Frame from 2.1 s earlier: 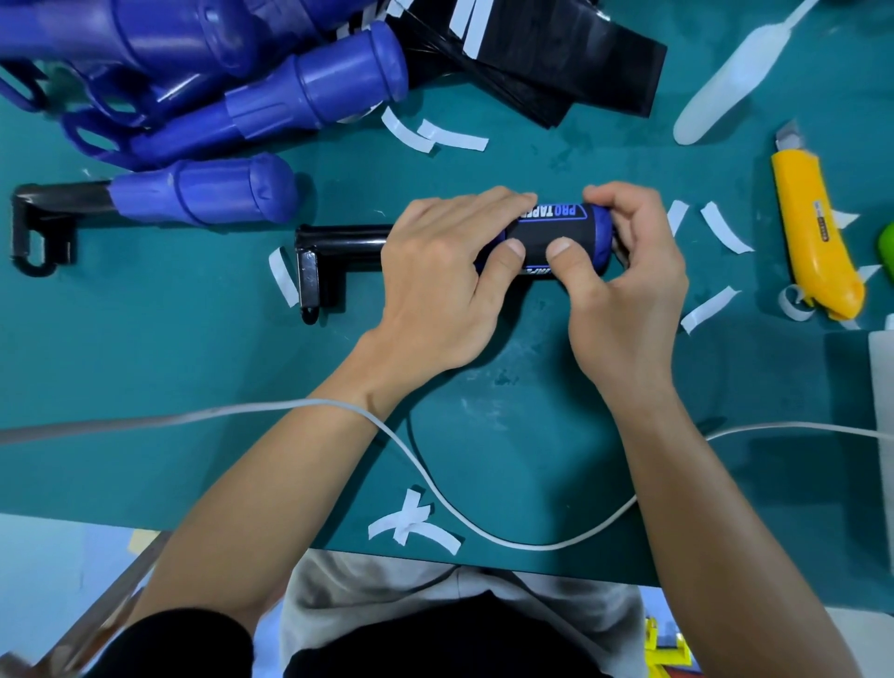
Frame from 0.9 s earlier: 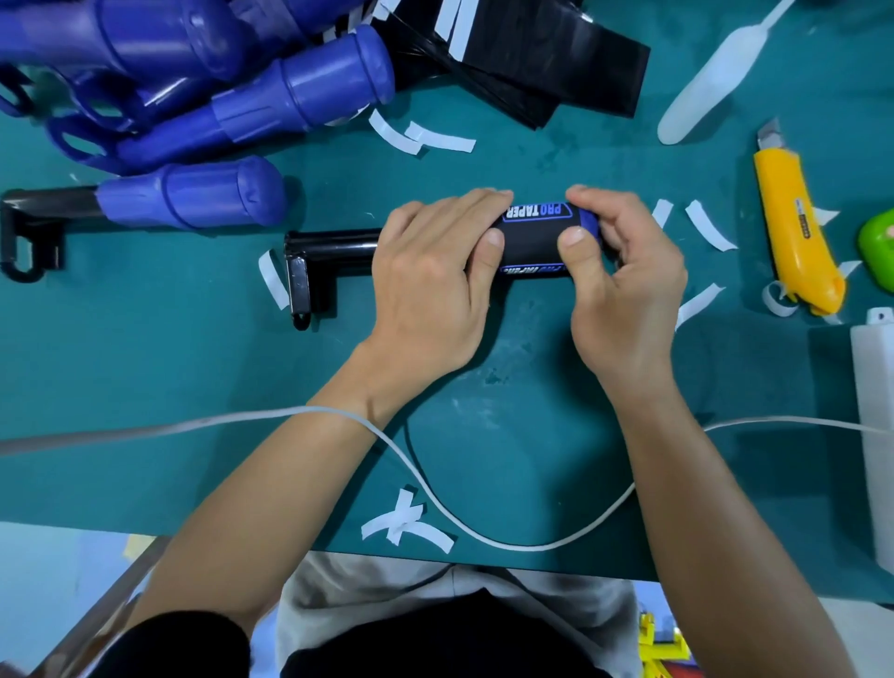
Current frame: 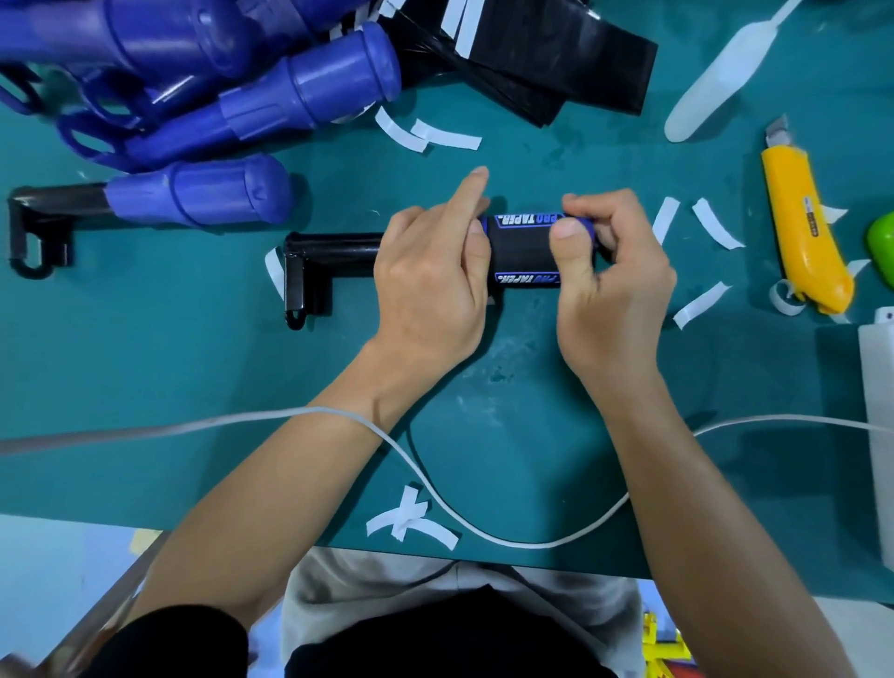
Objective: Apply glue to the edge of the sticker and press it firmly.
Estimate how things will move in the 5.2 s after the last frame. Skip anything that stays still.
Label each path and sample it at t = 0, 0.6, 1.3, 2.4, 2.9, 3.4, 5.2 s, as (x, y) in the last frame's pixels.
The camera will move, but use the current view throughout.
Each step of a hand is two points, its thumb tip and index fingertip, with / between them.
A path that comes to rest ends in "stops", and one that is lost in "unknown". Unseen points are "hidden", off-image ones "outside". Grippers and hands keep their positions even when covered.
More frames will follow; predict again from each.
blue and black air pump with label: (454, 252) (455, 251) (565, 300) (498, 311) outside hidden hidden
left hand: (457, 217)/(461, 178) (453, 217)/(462, 182) (522, 255)/(530, 205) (469, 193)/(459, 161) outside unknown
right hand: (567, 222)/(566, 214) (588, 223)/(565, 198) (614, 197)/(599, 165) (467, 377)/(486, 288) unknown

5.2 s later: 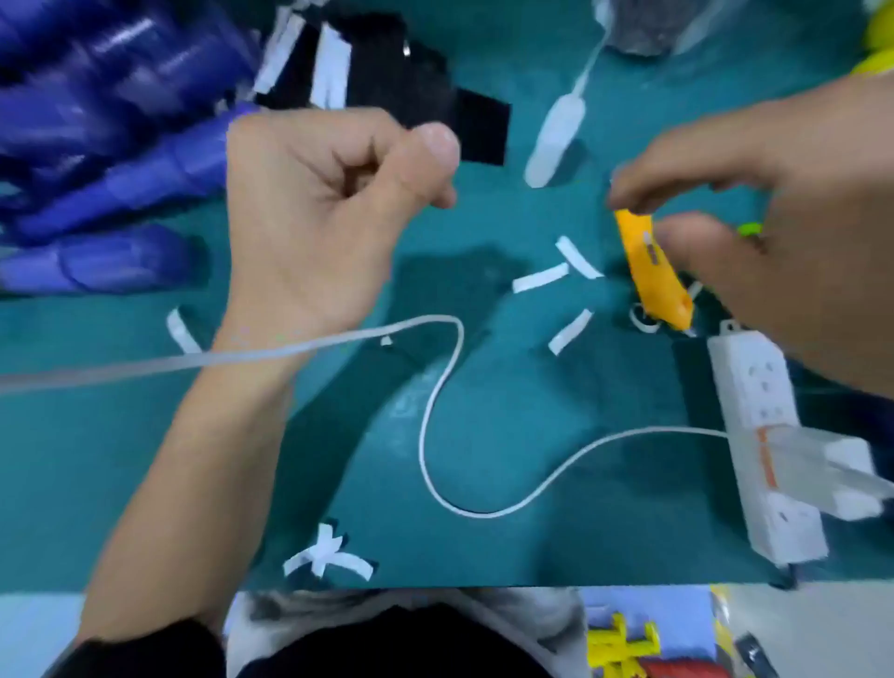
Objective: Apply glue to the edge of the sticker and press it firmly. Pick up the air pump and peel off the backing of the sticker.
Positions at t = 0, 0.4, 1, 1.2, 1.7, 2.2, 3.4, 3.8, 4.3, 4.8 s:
blue and black air pump: (42, 266) (81, 283) (341, 283) (384, 280) (376, 271) (376, 278) (352, 283) stops
black ProTaper sticker: hidden hidden hidden hidden (376, 99) (453, 125) (434, 342) (410, 370) (415, 379) (411, 390)
left hand: (437, 136)/(445, 205) (65, 343)/(55, 257) (263, 321)/(252, 259) (375, 283)/(369, 249) (432, 272)/(409, 225) (438, 289)/(414, 232) (390, 329)/(384, 323) (411, 319)/(402, 325) (400, 310)/(399, 292) (399, 315)/(402, 308)
right hand: (653, 227)/(600, 234) (165, 256)/(153, 233) (413, 315)/(378, 244) (440, 311)/(427, 222) (423, 115)/(407, 89) (473, 134)/(475, 169) (386, 334)/(443, 281) (404, 333)/(394, 363) (423, 336)/(433, 355) (431, 328)/(435, 362)

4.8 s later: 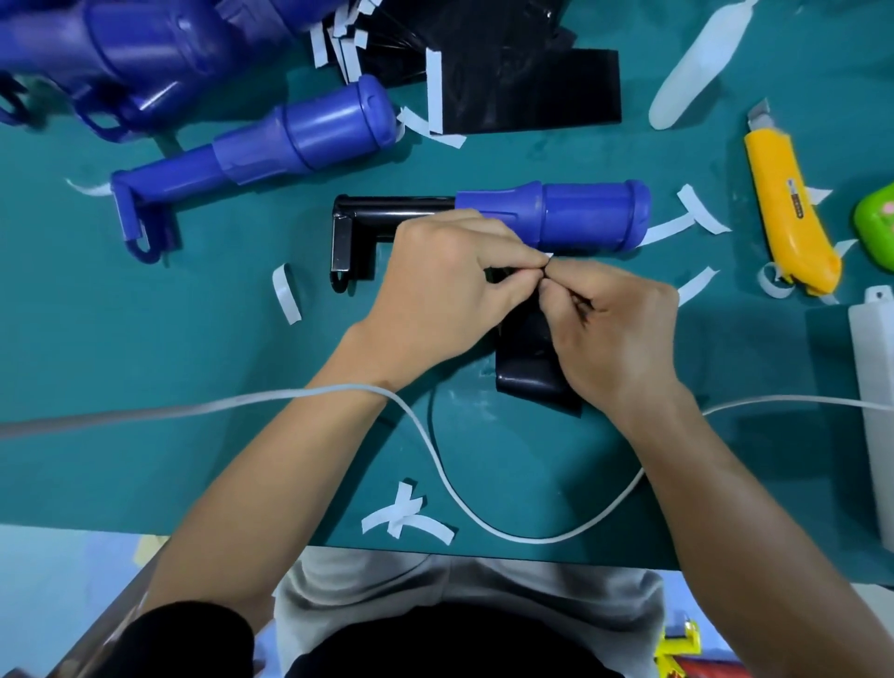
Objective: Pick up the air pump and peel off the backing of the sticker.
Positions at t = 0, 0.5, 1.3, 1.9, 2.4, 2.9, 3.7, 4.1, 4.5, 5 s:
left hand: (527, 259)/(533, 252) (519, 265)/(527, 268) (526, 263)/(536, 253) (519, 272)/(525, 274) (529, 257)/(535, 253) (525, 272)/(530, 273) (535, 250)/(544, 252) (538, 250)/(543, 257) (532, 257)/(534, 271) (529, 257)/(537, 266)
right hand: (558, 277)/(564, 314) (571, 276)/(565, 310) (570, 271)/(571, 311) (561, 280)/(567, 315) (568, 272)/(582, 309) (564, 276)/(567, 312) (568, 268)/(566, 296) (570, 268)/(567, 305) (556, 260)/(543, 264) (574, 252)/(566, 259)

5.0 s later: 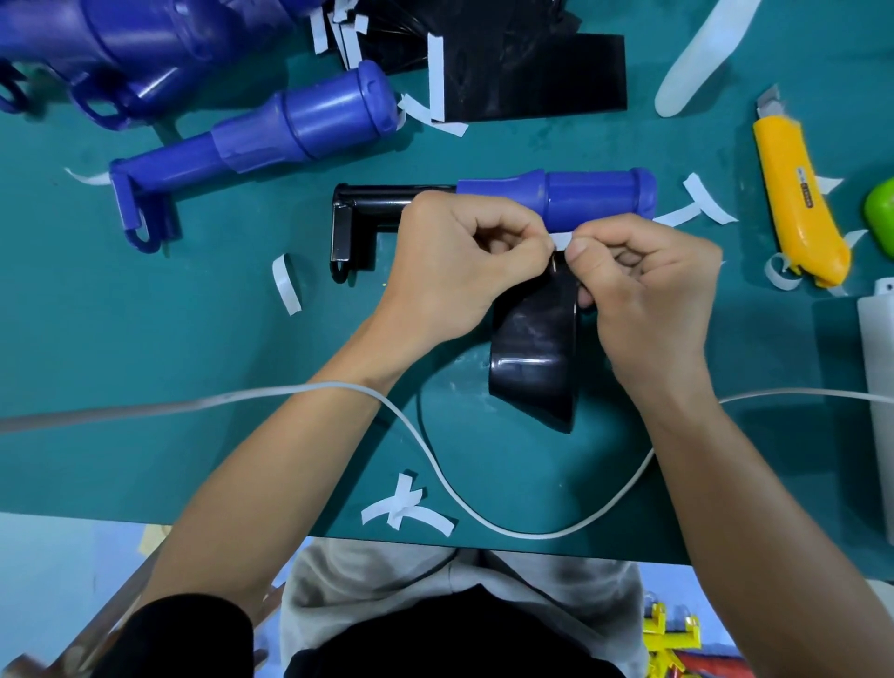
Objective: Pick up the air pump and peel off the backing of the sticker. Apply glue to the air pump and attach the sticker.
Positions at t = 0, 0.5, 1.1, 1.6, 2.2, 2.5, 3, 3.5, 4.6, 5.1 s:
blue and black air pump: (494, 197) (494, 197) (494, 197) (494, 197) (494, 197) (494, 197) (493, 201) (492, 202) (475, 188) (475, 191)
black ProTaper sticker: (535, 335) (516, 343) (555, 311) (523, 323) (526, 385) stops
white sticker backing strip: (560, 242) (552, 248) (512, 203) (429, 131) (434, 143) stops
translucent white glue bottle: (705, 55) (705, 55) (705, 55) (705, 55) (705, 55) (705, 55) (797, 88) (761, 131) (765, 143) (811, 115)
left hand: (531, 246)/(539, 255) (530, 259)/(532, 263) (475, 209)/(487, 195) (412, 165)/(418, 143) (395, 144)/(421, 124) (403, 147)/(399, 127) (512, 246)/(513, 168) (518, 230)/(502, 169) (494, 213)/(479, 145) (519, 223)/(493, 156)
right hand: (577, 241)/(569, 247) (567, 251)/(555, 259) (608, 219)/(599, 227) (563, 275)/(563, 283) (612, 258)/(612, 275) (758, 68)/outside (783, 61)/(820, 73) (748, 123)/(732, 115) (757, 154)/(748, 141) (755, 142)/(765, 135)

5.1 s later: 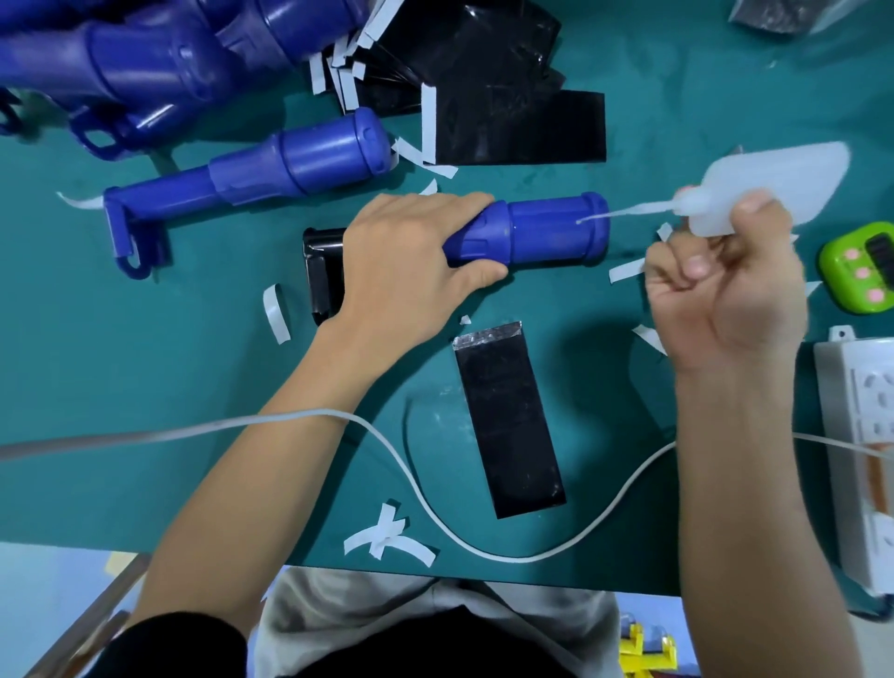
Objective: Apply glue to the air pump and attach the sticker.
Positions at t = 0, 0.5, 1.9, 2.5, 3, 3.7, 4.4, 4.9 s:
translucent white glue bottle: (768, 187) hidden hidden hidden hidden hidden hidden (704, 161)

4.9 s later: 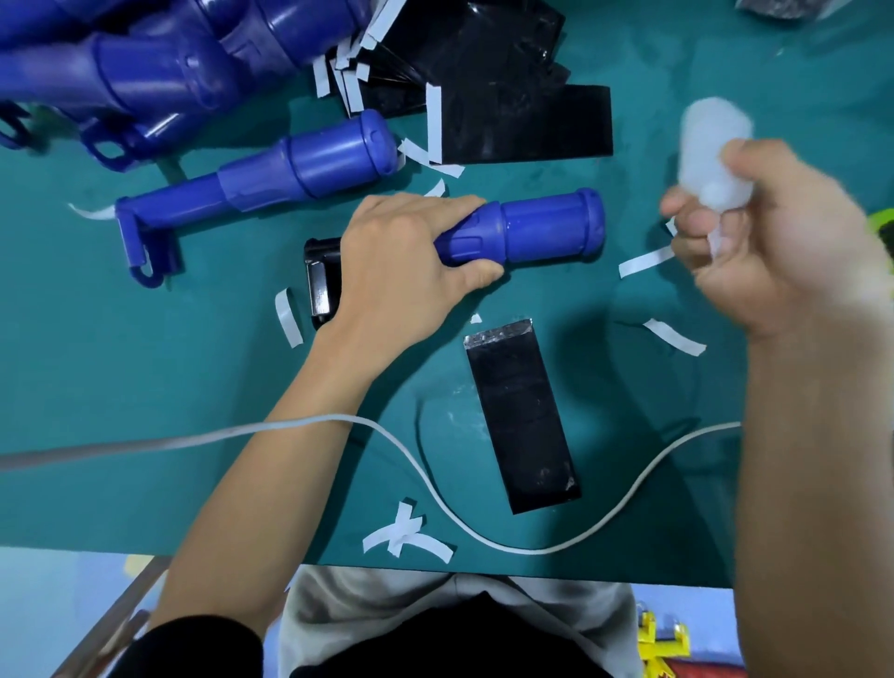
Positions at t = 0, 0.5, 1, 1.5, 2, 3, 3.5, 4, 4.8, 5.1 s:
black ProTaper sticker: (522, 415) (522, 415) (522, 415) (508, 394) (629, 301) (552, 298) (550, 302) (549, 304) (558, 303) (558, 300)
translucent white glue bottle: (717, 154) (701, 125) (690, 160) stops
left hand: (499, 260)/(478, 200) (504, 258)/(481, 196) (503, 258)/(482, 200) (507, 261)/(485, 203) (497, 266)/(482, 170) (513, 260)/(514, 300) (512, 257)/(510, 297) (513, 247)/(492, 302) (533, 257)/(525, 213) (533, 256)/(524, 210)
right hand: (727, 157)/(701, 154) (763, 80)/(684, 110) (667, 166)/(673, 150) (476, 402)/(511, 403) (654, 270)/(632, 283) (590, 228)/(596, 279) (590, 231)/(596, 283) (588, 234)/(594, 288) (583, 236)/(590, 286) (614, 200)/(627, 187)

